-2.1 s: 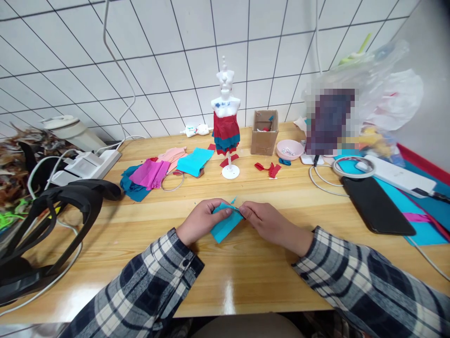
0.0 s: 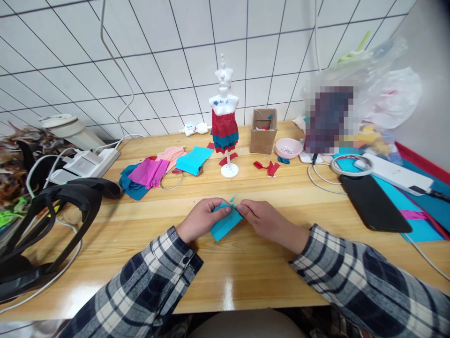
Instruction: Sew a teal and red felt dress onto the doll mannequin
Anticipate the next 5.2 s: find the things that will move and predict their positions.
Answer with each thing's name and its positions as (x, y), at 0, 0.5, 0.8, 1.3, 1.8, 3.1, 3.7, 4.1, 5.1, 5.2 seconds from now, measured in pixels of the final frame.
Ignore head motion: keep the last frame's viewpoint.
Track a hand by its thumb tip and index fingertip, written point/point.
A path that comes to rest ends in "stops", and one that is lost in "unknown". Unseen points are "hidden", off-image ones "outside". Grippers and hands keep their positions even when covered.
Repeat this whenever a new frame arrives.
teal felt strip: (226, 223) (225, 222) (225, 221) (225, 224) (226, 224) (226, 225) (226, 224) (197, 197) (194, 193) (194, 195)
black thread snips: (235, 207) (234, 207) (235, 206) (235, 209) (233, 208) (234, 208) (237, 206) (248, 201) (243, 171) (243, 171)
tiny teal felt offcut: (232, 199) (232, 199) (232, 199) (232, 199) (232, 199) (232, 199) (232, 199) (232, 199) (221, 205) (221, 204)
left hand: (235, 210)/(234, 213) (234, 209)/(234, 213) (234, 207)/(233, 214) (233, 209)/(236, 214) (232, 209)/(233, 217) (228, 208)/(235, 213) (230, 209)/(234, 217) (192, 182)/(198, 183) (184, 195)/(186, 187) (183, 197)/(186, 189)
right hand: (236, 206)/(243, 219) (236, 206)/(244, 219) (237, 205)/(244, 218) (237, 206)/(244, 219) (235, 207)/(242, 219) (236, 208)/(242, 219) (238, 203)/(243, 215) (249, 201)/(243, 192) (227, 204)/(228, 207) (229, 203)/(228, 208)

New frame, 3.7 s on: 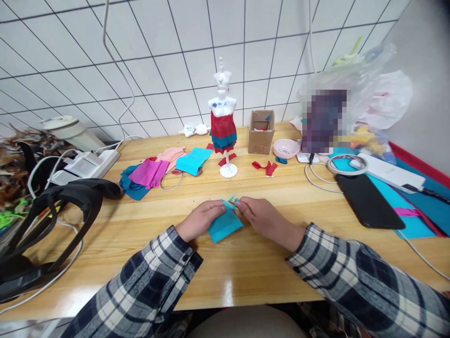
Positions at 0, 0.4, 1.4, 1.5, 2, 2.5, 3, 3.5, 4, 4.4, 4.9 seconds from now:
teal felt strip: (225, 223) (197, 196) (194, 193) (194, 194) (194, 196) (193, 194) (194, 198) (189, 198) (192, 197) (195, 201) (211, 198)
black thread snips: (236, 204) (247, 199) (241, 170) (241, 170) (241, 170) (241, 170) (249, 180) (278, 176) stops
doll mannequin with red and teal skirt: (224, 130) (224, 130) (224, 130) (224, 130) (224, 130) (224, 130) (224, 130) (219, 135) (229, 156) (211, 129) (211, 129)
tiny teal felt offcut: (231, 199) (231, 199) (221, 204) (220, 202) (255, 109) hidden hidden hidden hidden hidden hidden
left hand: (229, 208)/(233, 215) (192, 182)/(198, 183) (184, 195)/(186, 187) (183, 196)/(186, 189) (181, 195)/(186, 188) (181, 197)/(183, 190) (183, 198)/(184, 191) (173, 190)/(177, 194) (186, 192)/(183, 189) (193, 206)/(191, 201) (181, 208)/(183, 185)
right hand: (237, 202)/(242, 214) (248, 200)/(242, 191) (227, 203)/(227, 206) (228, 203)/(228, 208) (261, 112)/(255, 110) (258, 201)/(244, 193) (257, 190)/(253, 185) (222, 167)/(225, 167) (231, 188)/(234, 193) (241, 206)/(236, 197) (220, 194)/(218, 196)

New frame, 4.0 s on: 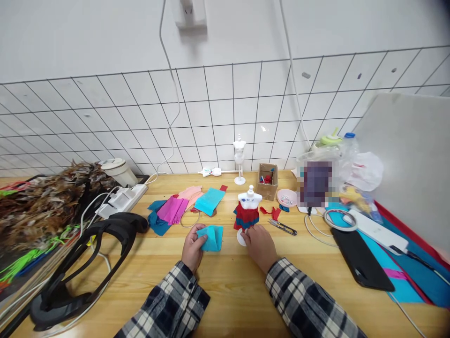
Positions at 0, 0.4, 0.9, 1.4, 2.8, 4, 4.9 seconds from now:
teal felt strip: (212, 238) (217, 245) (238, 253) (247, 222) (254, 231) (256, 222) (255, 223)
doll mannequin with red and teal skirt: (247, 214) (248, 219) (248, 219) (248, 219) (244, 224) stops
left hand: (208, 234)/(204, 229) (216, 250)/(213, 244) (218, 258)/(217, 238) (235, 211)/(242, 191) (241, 201)/(252, 202) (237, 208)/(234, 206) (243, 211)/(242, 201)
right hand: (244, 232)/(245, 236) (255, 254)/(250, 245) (245, 251)/(243, 251) (251, 219)/(258, 218) (259, 215)/(255, 200) (260, 209)/(259, 203) (264, 214)/(260, 198)

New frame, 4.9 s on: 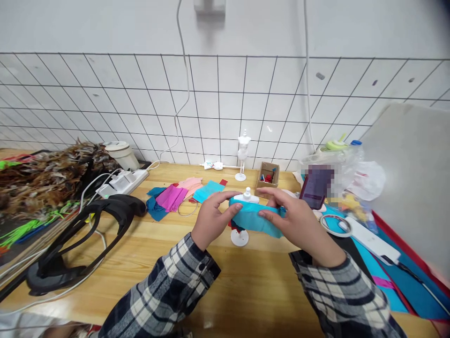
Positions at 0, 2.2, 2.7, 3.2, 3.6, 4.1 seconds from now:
teal felt strip: (252, 216) (253, 252) (250, 222) (240, 230) (238, 226) (245, 230)
doll mannequin with red and teal skirt: (243, 215) (250, 261) (251, 219) (235, 226) (237, 225) (241, 229)
right hand: (261, 209)/(259, 193) (254, 253)/(248, 239) (251, 221)/(252, 212) (254, 233)/(252, 230) (250, 223)/(248, 223) (250, 219)/(249, 218)

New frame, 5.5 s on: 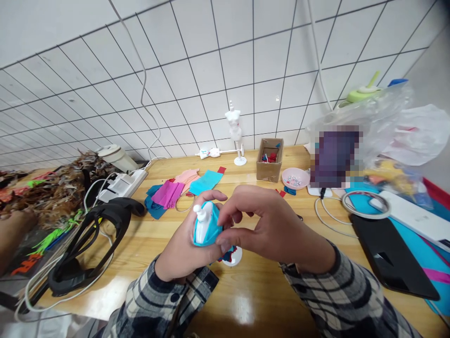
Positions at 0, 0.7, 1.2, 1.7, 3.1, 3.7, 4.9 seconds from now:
teal felt strip: (210, 232) (219, 225) (191, 211) (197, 214) hidden (213, 209) (214, 206)
doll mannequin with red and teal skirt: (212, 235) (220, 230) (196, 212) (197, 212) (251, 184) (240, 161) (247, 150)
left hand: (233, 245)/(225, 200) (218, 242)/(223, 198) (187, 214)/(185, 191) (197, 232)/(184, 192) unknown
right hand: (217, 240)/(225, 231) (221, 222)/(229, 222) (205, 237)/(217, 220) (205, 230)/(202, 197) (246, 192)/(245, 175) (236, 165)/(240, 152) (250, 182)/(250, 168)

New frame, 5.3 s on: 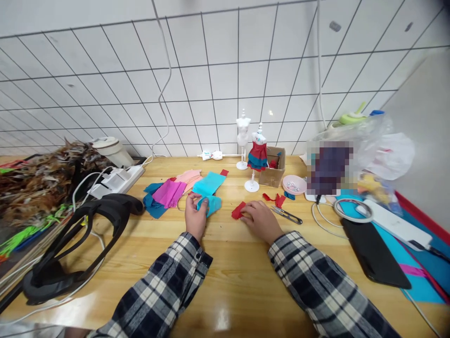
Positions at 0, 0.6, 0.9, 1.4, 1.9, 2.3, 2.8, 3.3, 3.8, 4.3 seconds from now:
teal felt strip: (210, 204) (230, 226) (235, 237) (243, 254) (239, 251) (241, 251) (239, 252) stops
red felt piece: (239, 210) (273, 195) stops
left hand: (207, 200)/(204, 193) (226, 223)/(231, 217) (233, 223)/(232, 211) (238, 225)/(237, 220) (234, 219)/(235, 218) (232, 218)/(234, 218) (229, 219)/(235, 221) (226, 226)/(236, 221) (226, 224)/(235, 219) (232, 221)/(233, 213)
right hand: (242, 217)/(241, 214) (271, 204)/(268, 191) (240, 230)/(234, 221) (245, 219)/(242, 211) (243, 217)/(241, 215) (243, 217)/(240, 214) (243, 217)/(241, 219) (249, 222)/(241, 222) (250, 219)/(238, 215) (242, 217)/(240, 218)

